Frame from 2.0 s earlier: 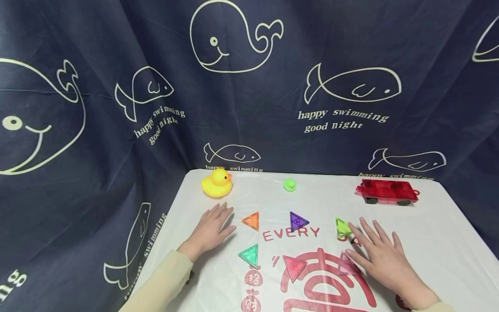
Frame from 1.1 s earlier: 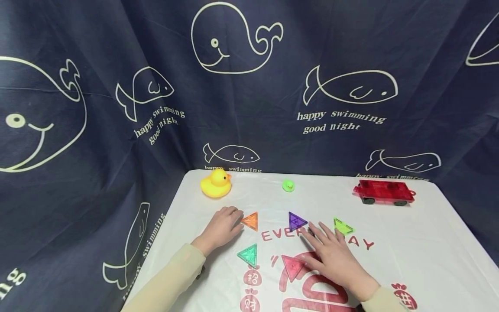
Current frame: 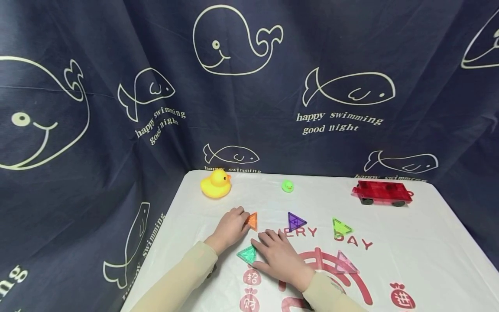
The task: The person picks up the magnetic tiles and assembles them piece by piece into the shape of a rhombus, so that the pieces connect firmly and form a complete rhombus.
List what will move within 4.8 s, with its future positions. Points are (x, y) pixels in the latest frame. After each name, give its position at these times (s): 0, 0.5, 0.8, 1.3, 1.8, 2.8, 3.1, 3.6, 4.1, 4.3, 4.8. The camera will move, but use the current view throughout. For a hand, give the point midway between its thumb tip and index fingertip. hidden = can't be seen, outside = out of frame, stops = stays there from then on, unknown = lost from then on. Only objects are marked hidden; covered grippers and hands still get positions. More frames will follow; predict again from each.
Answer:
teal triangle tile: (249, 255) (249, 255) (248, 255) (248, 255) (248, 255) (248, 254) (250, 251) (253, 243) (255, 238) stops
left hand: (254, 222) (254, 222) (254, 222) (254, 222) (253, 223) (246, 228) (247, 230) (248, 229) stops
right hand: (256, 253) (255, 252) (255, 254) (255, 255) (255, 256) (255, 256) (258, 251) (261, 245) (262, 240) stops

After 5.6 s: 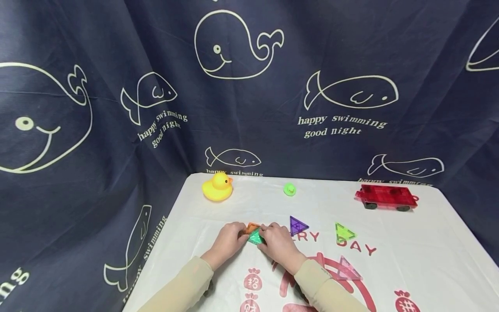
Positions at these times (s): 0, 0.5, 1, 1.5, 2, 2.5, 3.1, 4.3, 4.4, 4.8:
purple triangle tile: (297, 226) (297, 226) (297, 226) (297, 226) (296, 225) (296, 225) (295, 225) (284, 227) (284, 227) (280, 228)
right hand: (263, 241) (262, 241) (262, 242) (263, 239) (287, 225) (300, 227) (300, 227) (294, 227) (293, 227) (289, 230)

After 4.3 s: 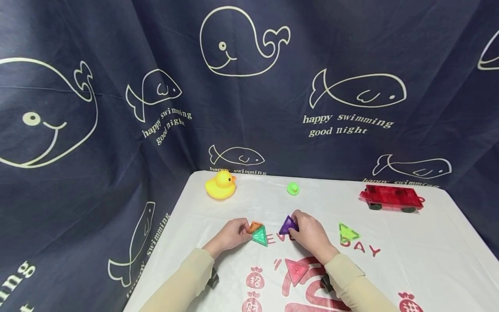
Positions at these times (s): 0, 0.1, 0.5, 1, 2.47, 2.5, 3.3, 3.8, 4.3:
purple triangle tile: (288, 226) (287, 226) (283, 227) (278, 226) (269, 230) (269, 230) (265, 229) stops
right hand: (297, 226) (297, 227) (292, 229) (284, 230) (270, 237) (269, 237) (267, 235) stops

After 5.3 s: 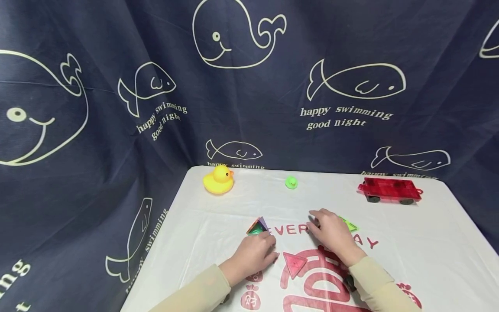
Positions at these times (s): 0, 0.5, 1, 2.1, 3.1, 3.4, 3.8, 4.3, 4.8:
lime green triangle tile: (349, 225) (344, 226) (346, 228) (344, 232) (332, 233) (329, 233) (321, 234) (313, 233) (313, 234)
red triangle tile: (294, 263) (295, 264) (295, 264) (293, 258) (294, 243) (295, 240) (300, 234) (302, 230) (303, 229)
left hand: (280, 252) (297, 266) (297, 265) (294, 258) (293, 250) (295, 246) (298, 241) (301, 238) (303, 236)
right hand: (315, 220) (343, 225) (348, 229) (347, 235) (333, 235) (329, 235) (321, 235) (315, 235) (314, 234)

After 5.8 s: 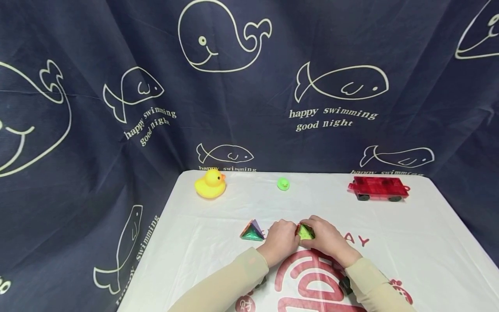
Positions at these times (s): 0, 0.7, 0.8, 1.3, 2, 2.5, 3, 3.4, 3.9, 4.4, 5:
pale pink triangle tile: hidden hidden hidden hidden (338, 260) (340, 260) (340, 255) (340, 248) (335, 240) (325, 236) (314, 230)
right hand: (305, 235) (306, 235) (307, 235) (312, 237) (335, 258) (342, 263) (341, 258) (343, 249) (344, 242) (333, 239) (318, 232)

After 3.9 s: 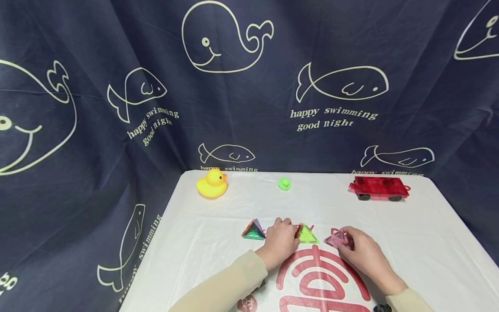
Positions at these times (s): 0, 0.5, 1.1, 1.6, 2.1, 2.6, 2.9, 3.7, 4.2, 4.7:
pale pink triangle tile: (336, 239) (326, 235) (316, 229) (313, 228) (311, 229) stops
left hand: (302, 238) (302, 238) (302, 238) (302, 238) (303, 237) (302, 237) (302, 237) (283, 215) (250, 213) (251, 221)
right hand: (345, 241) (334, 238) (319, 231) (319, 233) (317, 232) (315, 232) (316, 233) (323, 232) (323, 228) (310, 226)

